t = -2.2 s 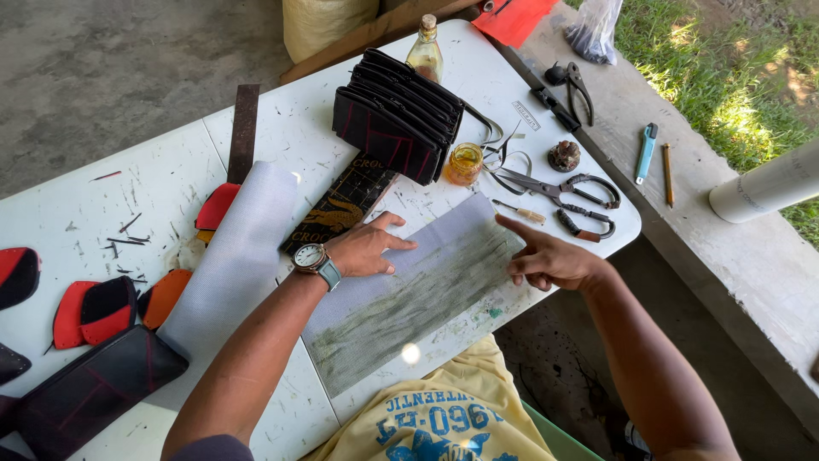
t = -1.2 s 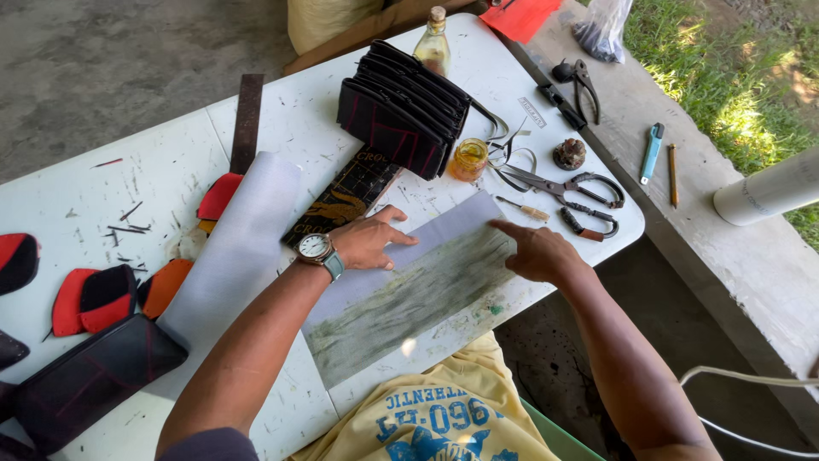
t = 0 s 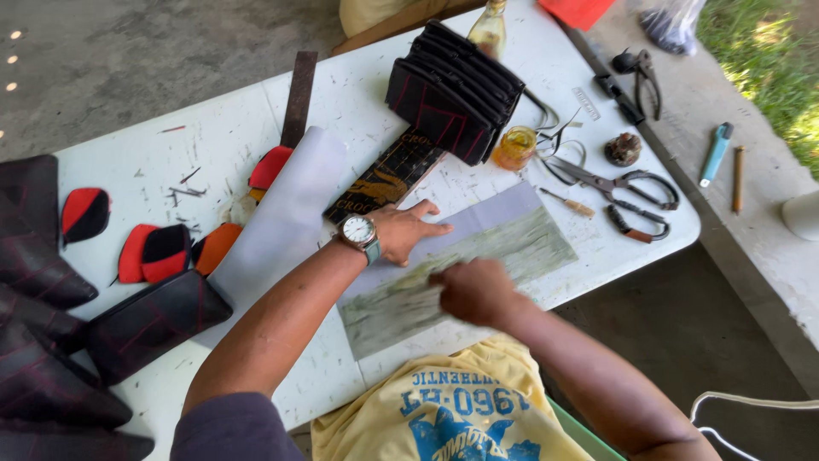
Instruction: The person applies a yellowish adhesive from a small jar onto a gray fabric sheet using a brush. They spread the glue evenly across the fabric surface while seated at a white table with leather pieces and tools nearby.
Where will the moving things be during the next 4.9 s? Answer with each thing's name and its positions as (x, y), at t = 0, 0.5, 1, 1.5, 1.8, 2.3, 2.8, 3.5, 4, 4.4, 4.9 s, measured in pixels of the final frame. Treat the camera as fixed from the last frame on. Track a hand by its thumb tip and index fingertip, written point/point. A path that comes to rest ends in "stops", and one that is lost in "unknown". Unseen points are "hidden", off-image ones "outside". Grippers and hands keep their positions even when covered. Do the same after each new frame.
left hand: (398, 262)/(449, 228) (398, 264)/(431, 235) (383, 266)/(417, 239) (376, 272)/(413, 242) (374, 271)/(413, 242) (375, 271)/(415, 241) (373, 272)/(413, 242) (370, 270)/(408, 240) (373, 268)/(412, 236) (373, 269)/(411, 236) (365, 264)/(409, 235)
right hand: (448, 293)/(427, 280) (525, 164)/(517, 146) (520, 187)/(514, 157) (418, 348)/(392, 274) (383, 363)/(348, 289) (400, 339)/(351, 297) (387, 332)/(339, 305) (424, 335)/(392, 328) (564, 224)/(545, 194) (536, 296)/(510, 259) (588, 257)/(575, 229)

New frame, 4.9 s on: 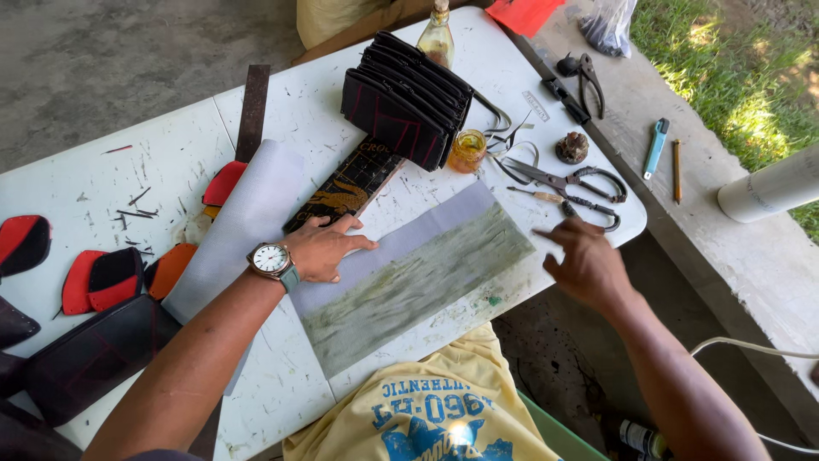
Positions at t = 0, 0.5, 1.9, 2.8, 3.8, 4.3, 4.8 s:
small jar of yellow glue: (467, 151) (467, 151) (467, 151) (467, 151) (467, 151) (467, 151) (487, 182)
dark glue-crusted jar lid: (572, 147) (572, 147) (572, 147) (572, 147) (497, 130) (497, 141) (531, 162)
left hand: (329, 278)/(373, 246) (389, 260)/(410, 233) (408, 251)/(446, 228) (418, 225)/(424, 198) (475, 214)/(465, 179) (482, 214)/(462, 161) (520, 205)/(495, 163)
right hand: (547, 256)/(534, 229) (481, 169)/(472, 149) (468, 298)/(435, 270) (555, 173)/(576, 133) (495, 146)/(515, 73) (479, 170)/(513, 95) (518, 181)/(534, 120)

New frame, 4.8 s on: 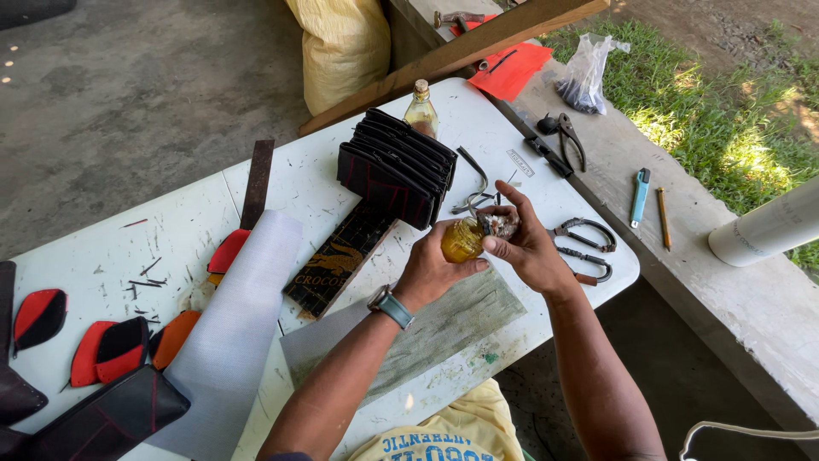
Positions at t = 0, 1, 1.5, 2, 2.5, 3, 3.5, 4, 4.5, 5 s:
small jar of yellow glue: (462, 241) (432, 271) (426, 370) (400, 308) (401, 345) (409, 300) (442, 266) (644, 145) (623, 163) (628, 154)
dark glue-crusted jar lid: (498, 223) (468, 243) (457, 381) (422, 294) (425, 339) (440, 287) (462, 260) (655, 134) (640, 148) (644, 137)
left hand: (488, 265)/(465, 223) (459, 309)/(438, 265) (420, 397)/(464, 358) (434, 336)/(426, 289) (426, 381)/(439, 313) (440, 326)/(426, 275) (469, 293)/(438, 242) (389, 300)/(395, 294) (347, 342)/(340, 347) (383, 318)/(366, 257)
right hand: (483, 243)/(497, 184) (473, 264)/(472, 219) (480, 417)/(463, 381) (443, 309)/(429, 260) (447, 353)/(430, 314) (425, 332)/(483, 219) (435, 302)/(475, 208) (630, 147)/(694, 106) (616, 164)/(670, 136) (532, 241)/(551, 187)

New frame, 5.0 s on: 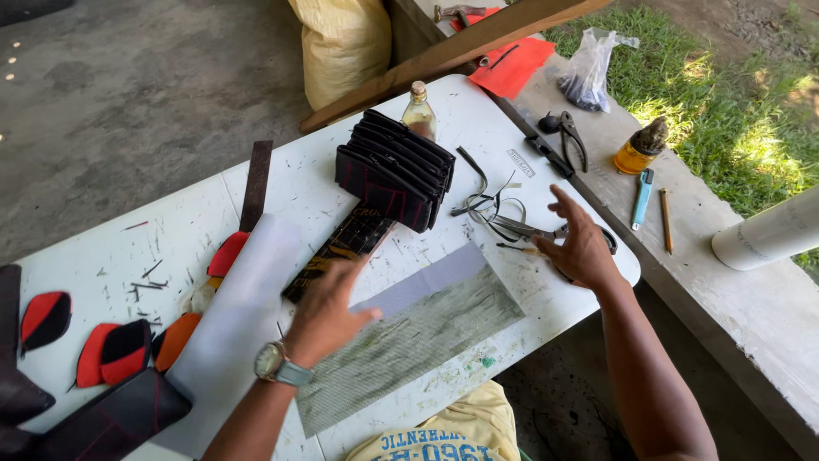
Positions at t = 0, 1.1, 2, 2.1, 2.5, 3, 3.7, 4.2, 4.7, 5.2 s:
glass bottle of amber liquid: (418, 114) (418, 114) (527, 76) (544, 75) (565, 88) (560, 90) (549, 78) stops
bunch of thin trimmed strips: (489, 204) (489, 204) (489, 204) (489, 204) (489, 204) (489, 204) (482, 195) (505, 187) (506, 195) (506, 195)
long black box with gold crocodile logo: (343, 250) (361, 235) (387, 226) (393, 224) (417, 222) (389, 232) (370, 235) (332, 242) (323, 252) (323, 252)
stack of black wallets with red stitching: (394, 170) (401, 165) (439, 158) (444, 157) (460, 153) (440, 163) (403, 156) (379, 162) stops
left hand: (379, 318)/(364, 255) (373, 270)/(360, 217) (399, 251)/(394, 214) (407, 250)/(401, 213) (433, 245)/(423, 210) (404, 252)/(392, 220) (391, 251)/(373, 220) (352, 260)/(337, 225) (374, 328)/(363, 302) (348, 357)/(337, 340)
right hand: (537, 241)/(560, 186) (419, 97)/(446, 20) (544, 44)/outside (562, 43)/outside (582, 53)/(600, 21) (573, 61)/(601, 7) (491, 212)/(505, 156) (527, 189)/(532, 149) (555, 212)/(567, 200) (502, 232)/(528, 186)

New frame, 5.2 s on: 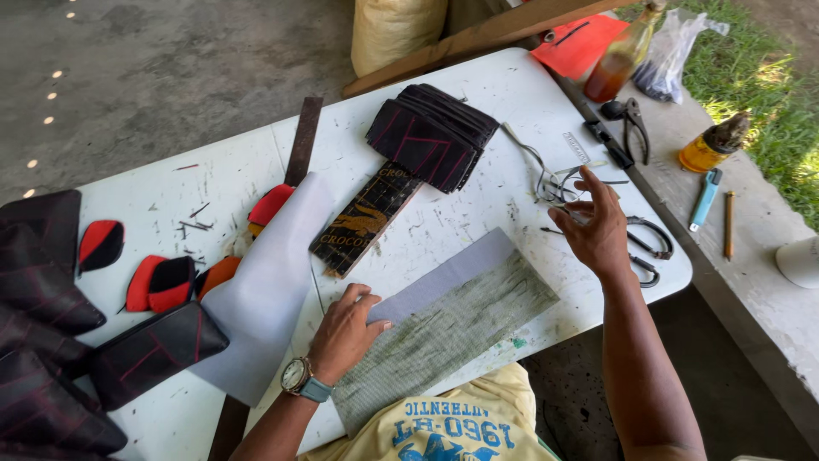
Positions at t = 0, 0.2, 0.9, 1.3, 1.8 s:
long black box with gold crocodile logo: (367, 218) (367, 218) (342, 220) (299, 261) (280, 288)
stack of black wallets with red stitching: (431, 138) (431, 138) (395, 148) (343, 181) (322, 201)
loosely rolled pale gray sheet: (265, 288) (265, 288) (245, 292) (201, 299) (198, 303)
left hand: (386, 319)/(376, 302) (384, 302)/(379, 302) (358, 243)/(347, 208) (319, 286)/(299, 250) (305, 318)/(281, 281)
right hand: (551, 212)/(584, 167) (525, 223)/(550, 175) (475, 260)/(467, 209) (486, 256)/(472, 210) (500, 249)/(492, 205)

